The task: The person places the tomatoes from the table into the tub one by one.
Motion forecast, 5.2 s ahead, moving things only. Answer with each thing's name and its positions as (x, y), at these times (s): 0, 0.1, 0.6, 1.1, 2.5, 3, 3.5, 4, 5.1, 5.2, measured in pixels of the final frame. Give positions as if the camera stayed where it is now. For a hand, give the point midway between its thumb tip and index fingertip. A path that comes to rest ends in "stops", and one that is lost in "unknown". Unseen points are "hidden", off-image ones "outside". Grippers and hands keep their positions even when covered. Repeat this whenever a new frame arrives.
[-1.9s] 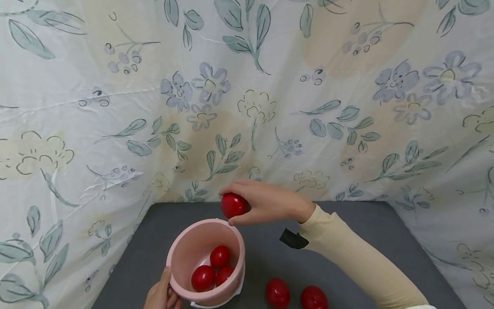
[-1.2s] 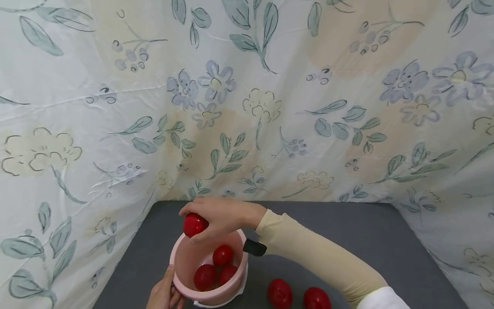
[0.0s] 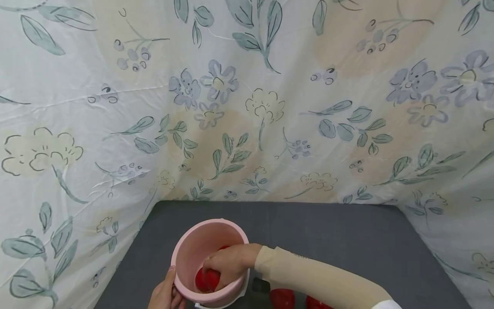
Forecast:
red tomato: (318, 304) (318, 304) (318, 304) (318, 304) (318, 304) (318, 304) (317, 300) (317, 300) (311, 273) (312, 268)
right hand: (211, 288) (213, 289) (210, 292) (210, 290) (313, 287) (310, 303) (308, 303) (308, 303) (302, 275) (303, 271)

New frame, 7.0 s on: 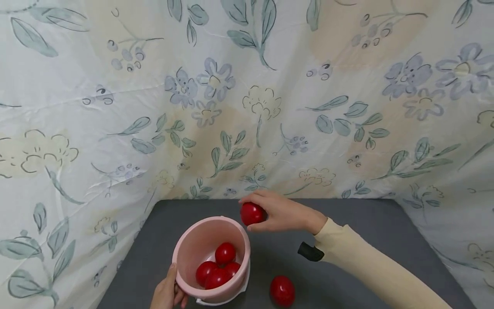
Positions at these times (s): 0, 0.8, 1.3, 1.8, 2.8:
red tomato: (253, 214) (208, 249) (210, 269) (210, 269) (214, 256)
right hand: (246, 219) (200, 256) (204, 275) (204, 276) (211, 262)

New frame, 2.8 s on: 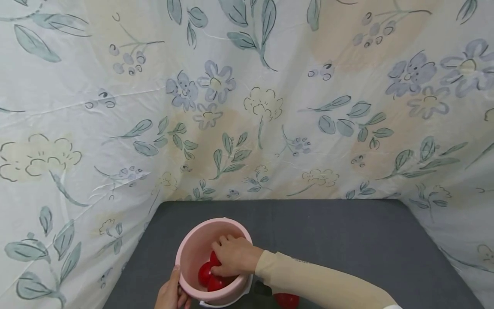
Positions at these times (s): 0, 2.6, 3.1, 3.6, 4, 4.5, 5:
red tomato: (218, 258) (208, 254) stops
red tomato: (287, 300) (287, 300) (286, 294) (287, 291) (288, 268) (287, 231) (285, 192)
right hand: (215, 265) (283, 298) (278, 301) (278, 289) (281, 267) (279, 230) (276, 196)

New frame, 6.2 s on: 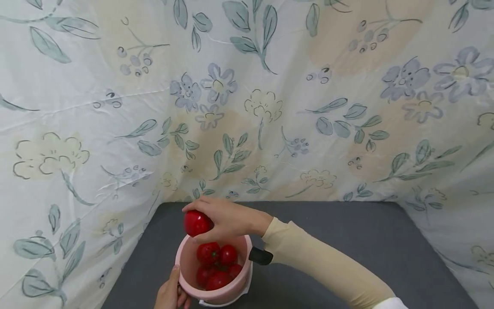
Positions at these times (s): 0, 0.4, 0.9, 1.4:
red tomato: (198, 223) (205, 251) (210, 258) (215, 265)
right hand: (191, 229) (197, 257) (207, 266) (212, 273)

